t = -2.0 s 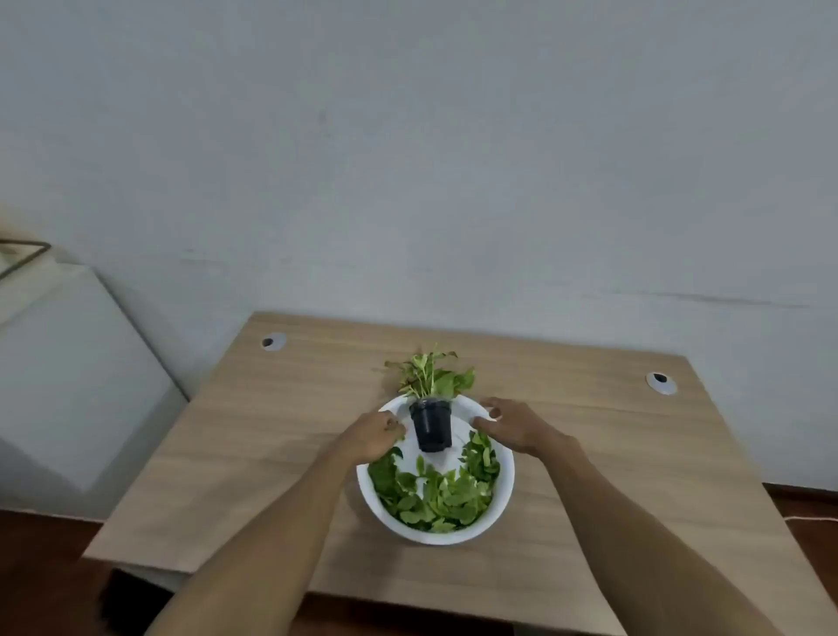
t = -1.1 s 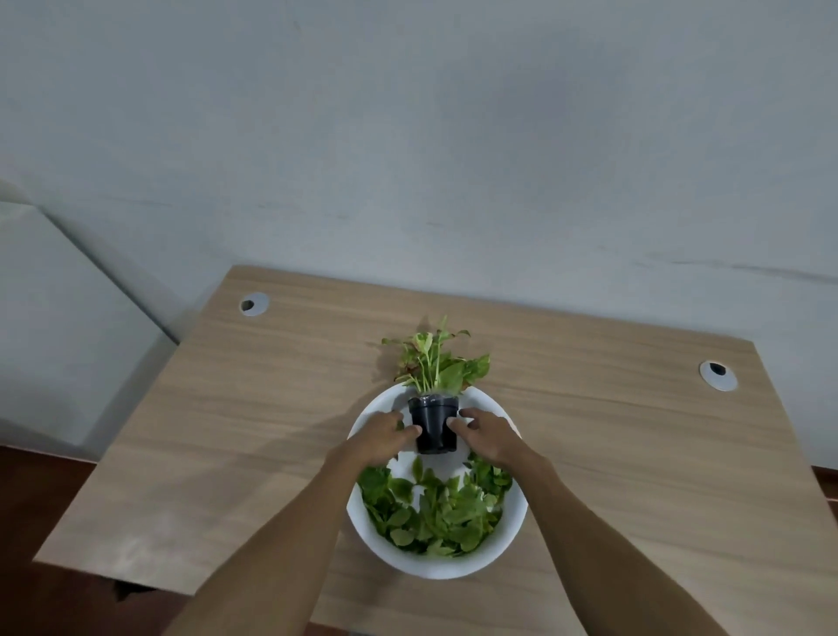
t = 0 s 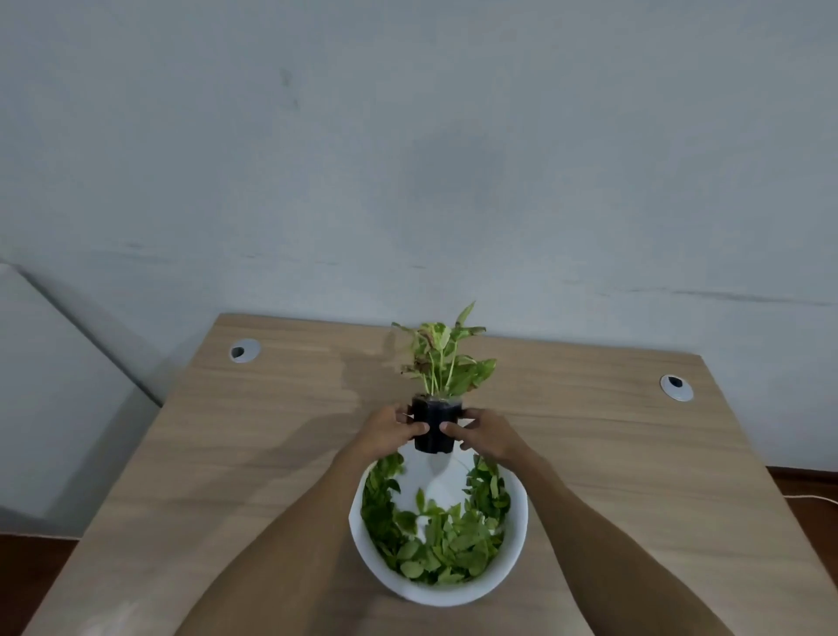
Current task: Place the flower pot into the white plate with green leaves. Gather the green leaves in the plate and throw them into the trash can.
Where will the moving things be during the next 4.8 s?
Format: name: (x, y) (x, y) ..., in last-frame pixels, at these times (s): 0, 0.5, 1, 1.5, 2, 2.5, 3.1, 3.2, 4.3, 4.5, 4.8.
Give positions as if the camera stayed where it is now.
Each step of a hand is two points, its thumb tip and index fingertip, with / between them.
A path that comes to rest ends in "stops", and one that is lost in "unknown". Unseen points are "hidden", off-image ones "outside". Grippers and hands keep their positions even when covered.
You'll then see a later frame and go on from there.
leafy plant in small black pot: (439, 392) (446, 407) (445, 439) (442, 447) stops
large bunch of green leaves: (440, 540) (440, 540) (440, 540) (440, 540) (440, 540) (436, 541) (438, 546) (438, 545) (422, 553) (419, 551) (409, 553)
left hand: (429, 427)/(416, 417) (425, 449)/(418, 433) (425, 479)/(427, 456) (428, 486)/(426, 463) (400, 483)/(411, 467) (389, 496)/(399, 453) (413, 566)/(405, 557) (417, 560)/(410, 548) (410, 554)/(412, 525) (402, 541)/(408, 520) (394, 554)/(403, 527)
right hand: (441, 424)/(450, 418) (449, 459)/(453, 430) (452, 482)/(456, 460) (448, 487)/(452, 468) (473, 493)/(462, 473) (472, 497)/(471, 462) (462, 556)/(463, 556) (463, 559)/(465, 571) (434, 564)/(437, 539) (434, 545)/(439, 517) (410, 541)/(416, 514)

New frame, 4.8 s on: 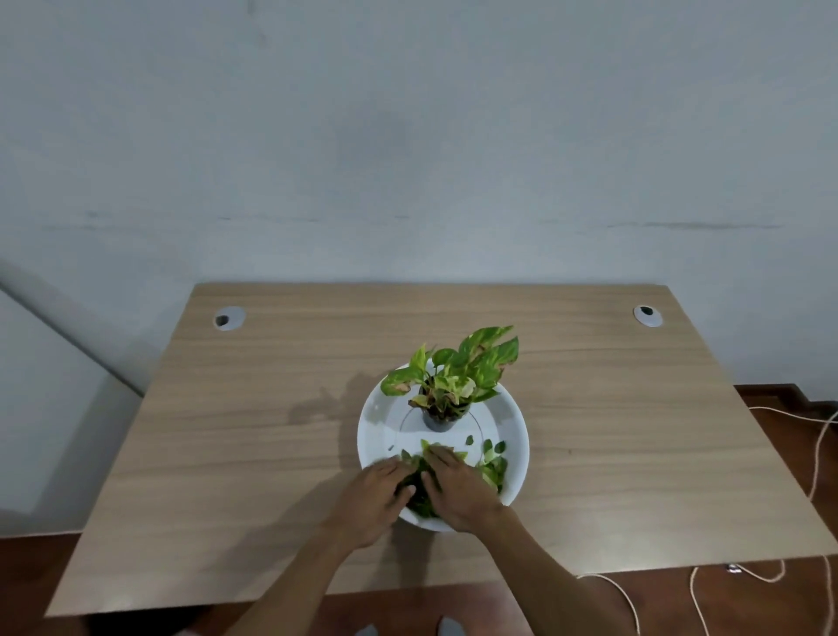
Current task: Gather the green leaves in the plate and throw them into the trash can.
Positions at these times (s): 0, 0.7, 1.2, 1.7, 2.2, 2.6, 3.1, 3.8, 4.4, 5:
large bunch of green leaves: (424, 484) (437, 483) (433, 482) (439, 484) (439, 488) (438, 487) (452, 489) (453, 486) (454, 494) (449, 495)
left hand: (414, 483)/(417, 460) (368, 463)/(371, 461) (365, 461)/(367, 458) (366, 463)/(369, 461) (369, 462)/(372, 459) (371, 462)/(372, 458) (401, 452)/(391, 424) (447, 489)/(423, 469) (443, 487)/(422, 451) (438, 529)/(433, 462)
right hand: (426, 471)/(427, 449) (402, 476)/(395, 457) (405, 470)/(404, 442) (413, 485)/(412, 462) (460, 481)/(478, 457) (454, 457)/(463, 433) (481, 438)/(483, 416) (462, 489)/(470, 489) (465, 457)/(476, 464) (462, 526)/(456, 454)

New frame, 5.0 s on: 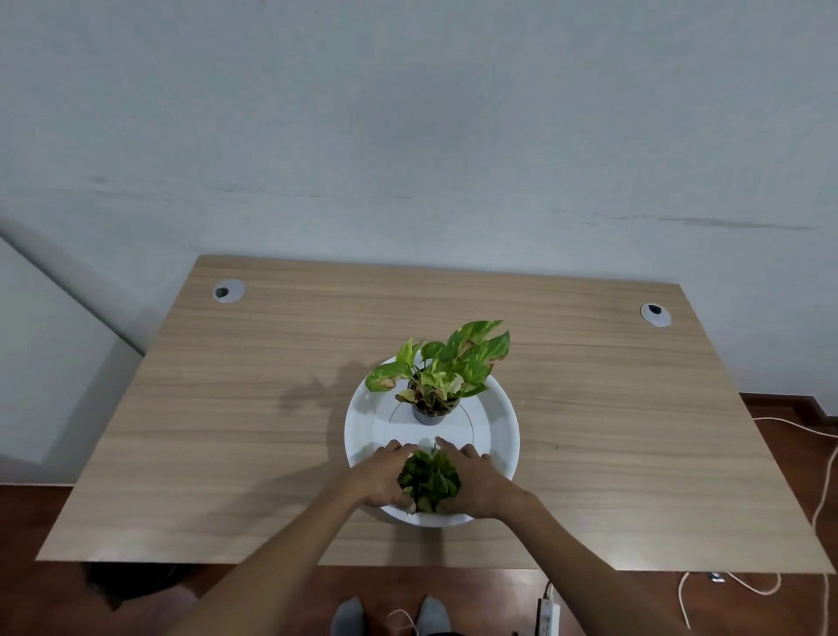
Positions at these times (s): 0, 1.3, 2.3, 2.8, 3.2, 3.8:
large bunch of green leaves: (428, 479) (429, 487) (427, 489) (427, 490) (429, 486) (438, 452)
left hand: (413, 511)/(415, 446) (408, 501)/(421, 460) (415, 500)/(423, 467) (412, 491)/(420, 471) (418, 484)/(416, 466) (425, 451)/(420, 435)
right hand: (437, 511)/(439, 439) (437, 499)/(432, 469) (426, 512)/(430, 481) (430, 494)/(423, 472) (431, 488)/(429, 483) (438, 455)/(438, 451)

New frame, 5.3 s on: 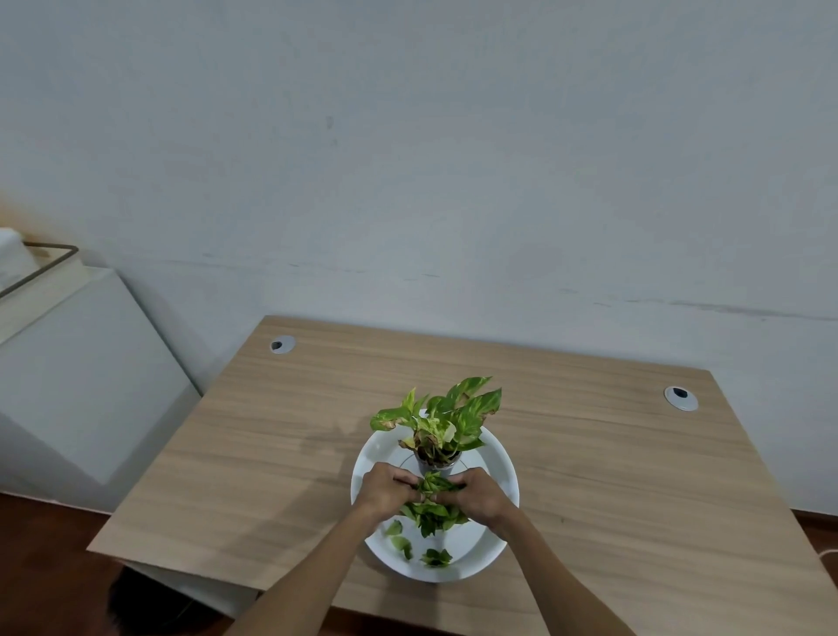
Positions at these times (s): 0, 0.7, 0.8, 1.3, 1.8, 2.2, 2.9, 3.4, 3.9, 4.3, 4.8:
large bunch of green leaves: (433, 502) (414, 503) (409, 500) (315, 498) (171, 517) (111, 519) (147, 577) (183, 597) (185, 593) (178, 598) (178, 598)
left hand: (423, 499)/(421, 486) (398, 500)/(396, 487) (389, 497)/(387, 483) (259, 503)/(262, 489) (83, 526)/(85, 515) (23, 512)/(24, 500) (77, 549)/(85, 541) (112, 579)/(120, 569) (111, 571)/(123, 565) (114, 573)/(125, 570) (18, 541)/(36, 542)
right hand: (434, 501)/(431, 498) (410, 498)/(409, 496) (399, 494)/(399, 492) (263, 502)/(272, 501) (86, 525)/(94, 522) (25, 511)/(31, 505) (90, 543)/(82, 549) (142, 560)/(147, 557) (153, 560)/(161, 553) (154, 567)/(166, 556) (48, 531)/(78, 520)

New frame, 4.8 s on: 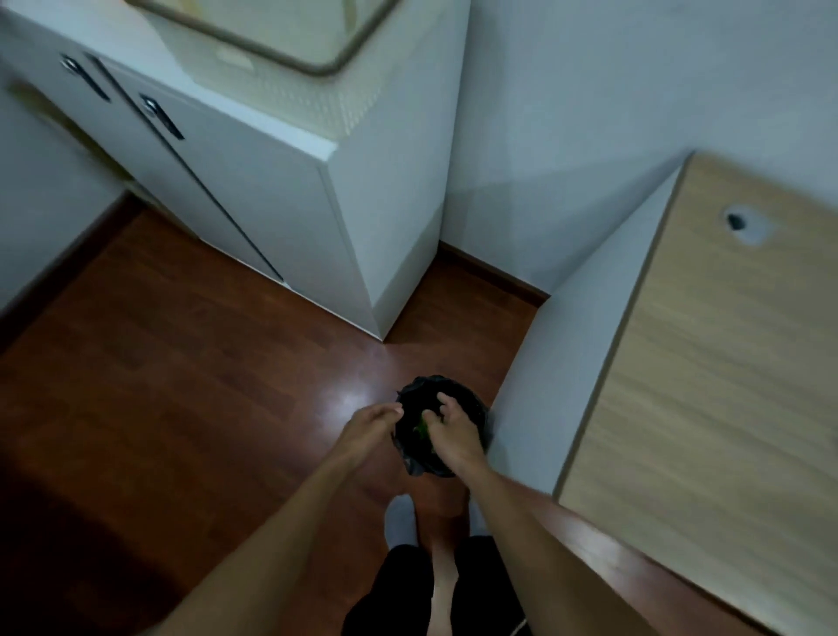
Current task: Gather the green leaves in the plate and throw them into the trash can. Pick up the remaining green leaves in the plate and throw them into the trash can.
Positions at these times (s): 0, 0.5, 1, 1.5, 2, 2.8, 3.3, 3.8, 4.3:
left hand: (400, 412)/(404, 409) (465, 358)/(467, 352) (765, 447)/(743, 444) outside outside outside outside outside outside
right hand: (426, 408)/(437, 392) (524, 350)/(531, 328) outside outside outside outside outside outside outside

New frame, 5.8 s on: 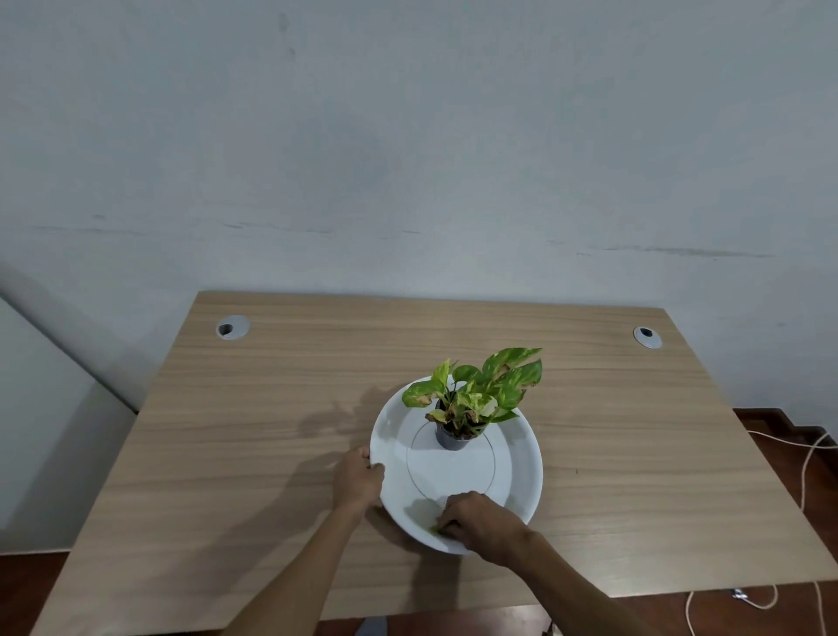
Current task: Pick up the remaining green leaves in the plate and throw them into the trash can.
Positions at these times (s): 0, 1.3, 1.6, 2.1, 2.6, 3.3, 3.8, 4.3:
small handful of green leaves: (444, 527) (393, 464) (386, 459) (385, 460) (383, 457) (393, 461) (389, 464) (274, 546)
left hand: (378, 469)/(385, 464) (399, 440)/(418, 425) (389, 435)/(411, 427) (389, 435)/(411, 429) (388, 433)/(407, 427) (396, 441)/(418, 431) (390, 442)/(411, 432) (263, 527)/(287, 501)
right hand: (450, 523)/(436, 525) (422, 460)/(391, 440) (450, 468)/(434, 463) (475, 528)/(441, 516) (466, 522)/(460, 530) (406, 452)/(399, 448) (410, 449)/(395, 433) (345, 493)/(328, 470)

